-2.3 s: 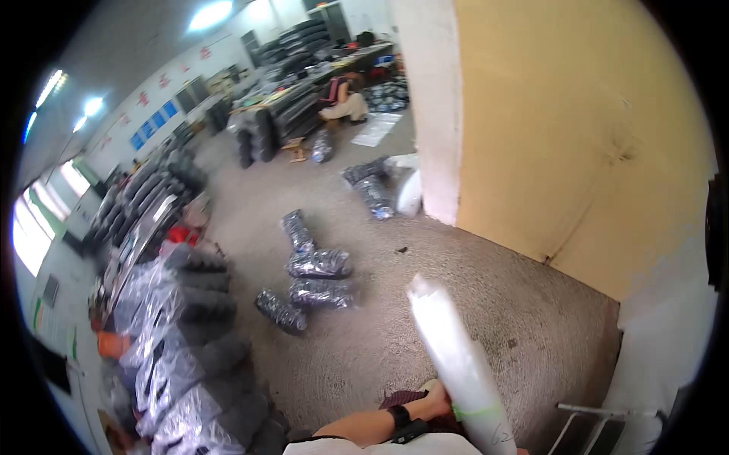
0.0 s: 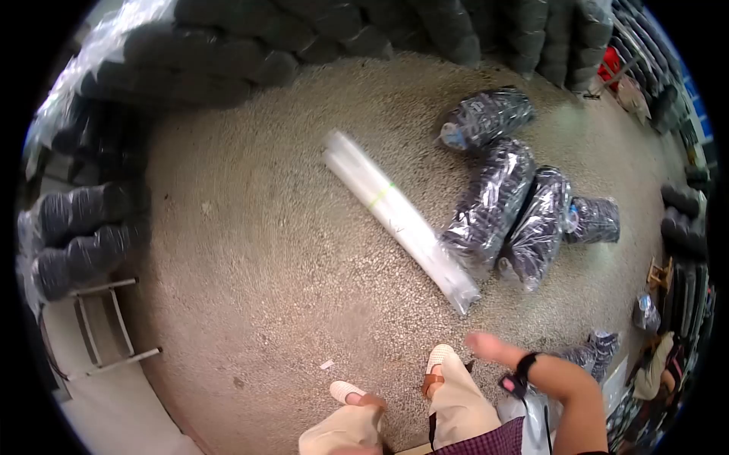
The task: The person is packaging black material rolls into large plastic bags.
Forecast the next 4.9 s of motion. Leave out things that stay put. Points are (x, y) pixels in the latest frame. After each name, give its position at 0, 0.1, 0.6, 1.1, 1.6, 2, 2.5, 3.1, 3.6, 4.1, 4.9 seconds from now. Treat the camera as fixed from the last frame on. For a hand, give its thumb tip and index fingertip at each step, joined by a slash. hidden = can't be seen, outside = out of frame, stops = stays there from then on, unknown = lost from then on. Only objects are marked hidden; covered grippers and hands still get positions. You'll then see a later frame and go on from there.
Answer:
bundle of clear plastic bags: (399, 218) (399, 218) (387, 225) (363, 263) (366, 271) (367, 271) (362, 288) (359, 281) (359, 277) (373, 297) (440, 308)
green tie strap: (379, 197) (379, 197) (370, 206) (350, 240) (350, 244) (352, 242) (349, 256) (355, 260) (353, 257) (379, 280) (447, 102)
left hand: outside (376, 413)/(372, 403) (381, 297)/(375, 291) (384, 314)/(381, 304) (289, 246)/(278, 238) (375, 297)/(359, 290) (362, 303)/(369, 299) (393, 304)/(387, 283) (357, 288)/(342, 283) (378, 318)/(379, 306) (427, 345)/(425, 332)
right hand: (468, 343)/(468, 342) (467, 303)/(471, 296) (441, 297)/(442, 292) (410, 341)/(410, 334) (493, 381)/(493, 375) (412, 313)/(414, 310) (380, 347)/(385, 344) (378, 281)/(379, 275) (359, 262)/(365, 251) (398, 277)/(387, 267) (520, 176)/(517, 163)

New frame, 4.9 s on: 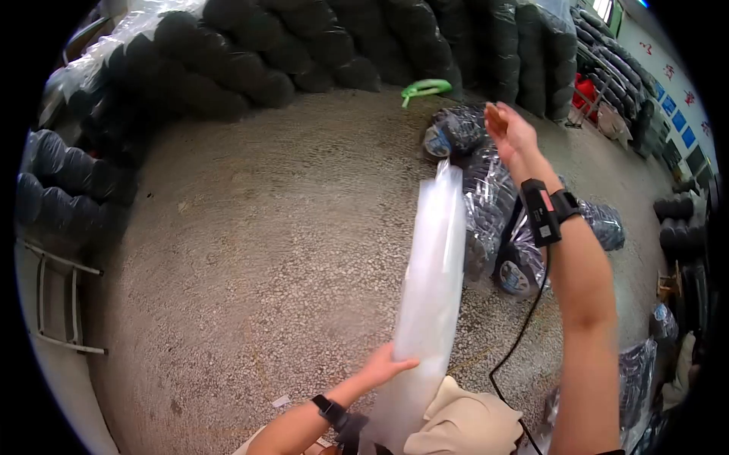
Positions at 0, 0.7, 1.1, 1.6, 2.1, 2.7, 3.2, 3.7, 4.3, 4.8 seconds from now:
bundle of clear plastic bags: (431, 296) (335, 280) (315, 283) (313, 288) (312, 292) (308, 263) (305, 285) (302, 289) (309, 292) (302, 284)
green tie strap: (425, 89) (379, 157) stops
left hand: (415, 363)/(413, 347) (304, 268)/(320, 273) (311, 317)/(296, 289) (281, 324)/(275, 319) (261, 305)/(246, 286) (343, 319)/(331, 304) (189, 301)/(181, 294) (309, 364)/(300, 338) (331, 369)/(313, 337) (210, 311)/(213, 311)
right hand: (500, 109)/(495, 103) (370, 292)/(356, 295) (341, 343)/(334, 324) (324, 299)/(332, 279) (401, 311)/(400, 311) (336, 311)/(339, 311) (368, 315)/(372, 311) (331, 321)/(344, 315) (345, 325)/(356, 316) (287, 342)/(289, 327)

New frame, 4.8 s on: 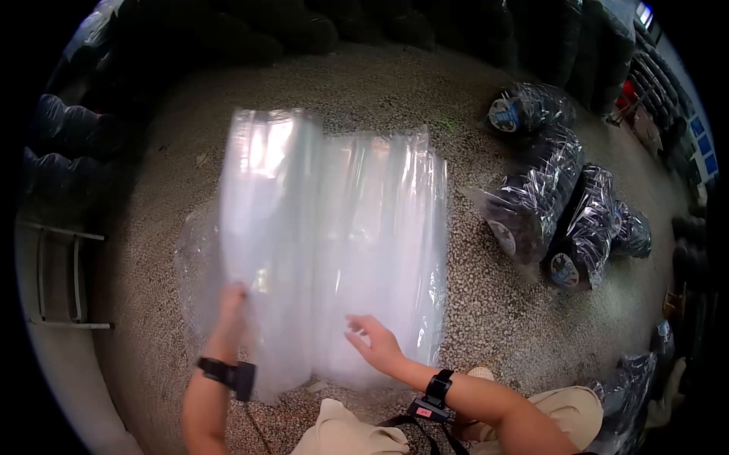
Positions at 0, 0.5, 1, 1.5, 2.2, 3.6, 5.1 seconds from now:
bundle of clear plastic bags: (336, 250) (310, 253) (305, 262) (286, 260) stops
wrapped black material roll: (532, 191) (532, 191) (532, 191) (532, 191) (556, 222) (550, 205) (437, 344)
left hand: (240, 290)/(244, 290) (370, 362)/(348, 320) (190, 279)/(182, 266) (290, 323)/(286, 295) (419, 351)/(404, 325) (322, 337)/(322, 335) (344, 340)/(347, 317)
right hand: (348, 335)/(350, 317) (384, 314)/(395, 305) (378, 311)/(380, 298) (454, 288)/(450, 283) (529, 198)/(528, 180) (433, 339)/(433, 343) (494, 331)/(487, 323)

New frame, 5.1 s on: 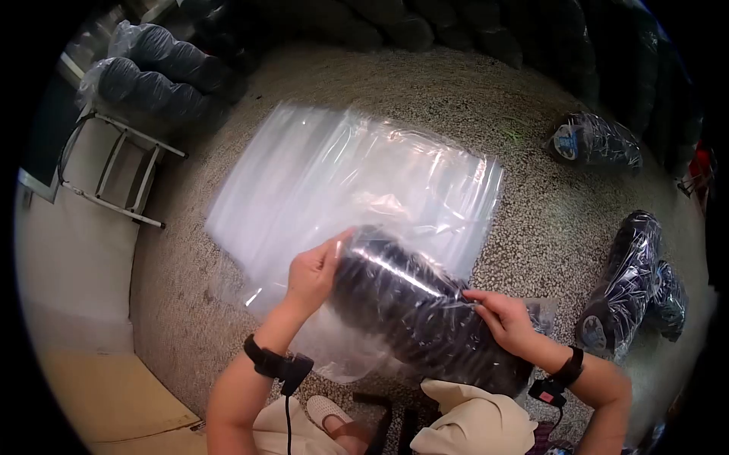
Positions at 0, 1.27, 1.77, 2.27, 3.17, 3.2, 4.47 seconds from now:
large clear plastic bag: (382, 245) (520, 231) (520, 253) (513, 226) (502, 194) (501, 194) (489, 195)
wrapped black material roll: (427, 313) (505, 154) (509, 212) (482, 166) (429, 94) stops
wrapped black material roll: (622, 284) (622, 284) (622, 284) (622, 284) (626, 294) (622, 307) (472, 198)
left hand: (337, 243)/(350, 232) (399, 443)/(402, 444) (411, 382)/(417, 395) unknown
right hand: (476, 309)/(473, 297) (543, 134)/(550, 130) (460, 253)/(505, 250) unknown

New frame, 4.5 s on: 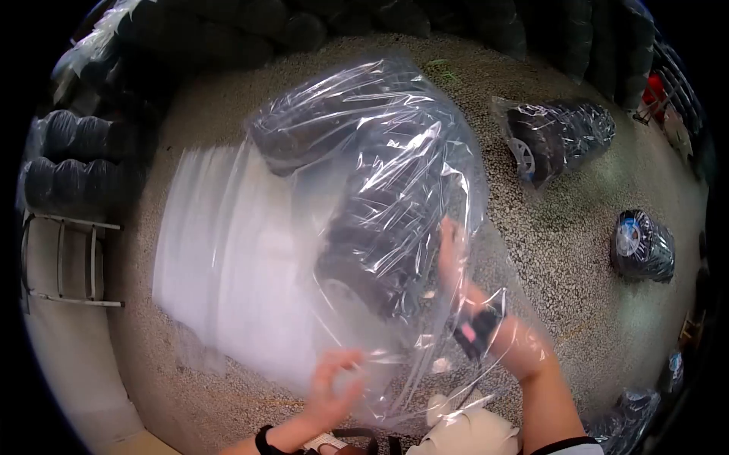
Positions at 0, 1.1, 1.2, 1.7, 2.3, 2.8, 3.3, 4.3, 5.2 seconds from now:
large clear plastic bag: (393, 216) (401, 183) (407, 189) (401, 204) (404, 207) (406, 197) (425, 207) (430, 207) (413, 214)
wrapped black material roll: (387, 210) (367, 150) stops
wrapped black material roll: (556, 136) (556, 136) (556, 136) (579, 160) (602, 264) (571, 331) (486, 247) (430, 201) (433, 211)
wrapped black material roll: (642, 247) (642, 247) (642, 247) (642, 247) (642, 247) (642, 247) (642, 247) (642, 247) (638, 275)
left hand: (364, 383)/(362, 360) (453, 351)/(446, 313) (448, 360)/(441, 327) (407, 352)/(403, 349) (409, 352)/(407, 334) (464, 337)/(468, 328) (436, 395)/(456, 362) (507, 405)/(494, 400) (459, 334)/(460, 329)
right hand: (431, 236)/(440, 228) (495, 391)/(482, 382) (534, 340)/(525, 329) (577, 210)/(579, 210) (609, 298)/(635, 283) (584, 393)/(589, 392) (539, 260)/(528, 271) (390, 301)/(370, 278) (631, 304)/(632, 310)

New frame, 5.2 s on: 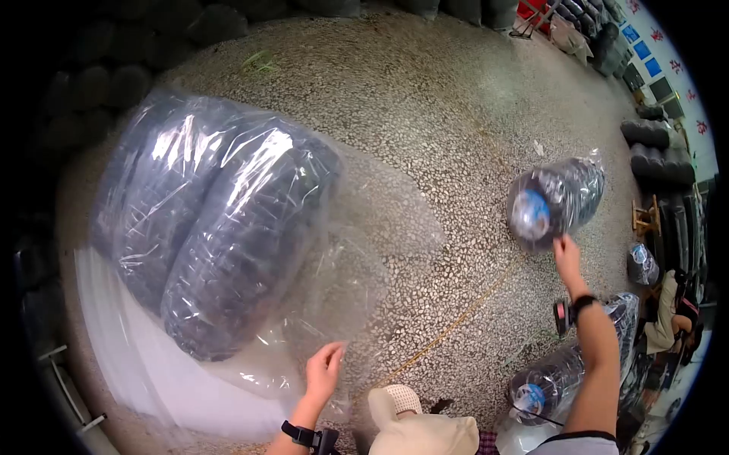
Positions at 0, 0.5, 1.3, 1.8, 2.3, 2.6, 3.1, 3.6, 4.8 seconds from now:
large clear plastic bag: (256, 239) (241, 242) (267, 254) (246, 255) (260, 269) (251, 265) (188, 262) hidden hidden
wrapped black material roll: (128, 171) (128, 171) (128, 171) (128, 171) (128, 171) (128, 171) (87, 182) hidden hidden
wrapped black material roll: (171, 199) (171, 199) (171, 199) (171, 199) (171, 199) (171, 199) (134, 197) hidden hidden
wrapped black material roll: (248, 241) (248, 241) (248, 241) (248, 241) (248, 241) (248, 241) (183, 237) hidden hidden
wrapped black material roll: (556, 199) (402, 365) (392, 280) (335, 268) (338, 310) (338, 310) (270, 312) hidden hidden
left hand: (340, 351)/(341, 345) (371, 407)/(380, 398) (356, 423)/(345, 427) (383, 438)/(380, 427) outside (336, 431)/(318, 417) (264, 451)/(270, 440) unknown
right hand: (555, 239)/(559, 244) (432, 381)/(446, 360) (424, 393)/(440, 346) (332, 385)/(332, 349) (484, 309)/(510, 272) (426, 283)/(432, 256) (449, 194)/(446, 216) unknown

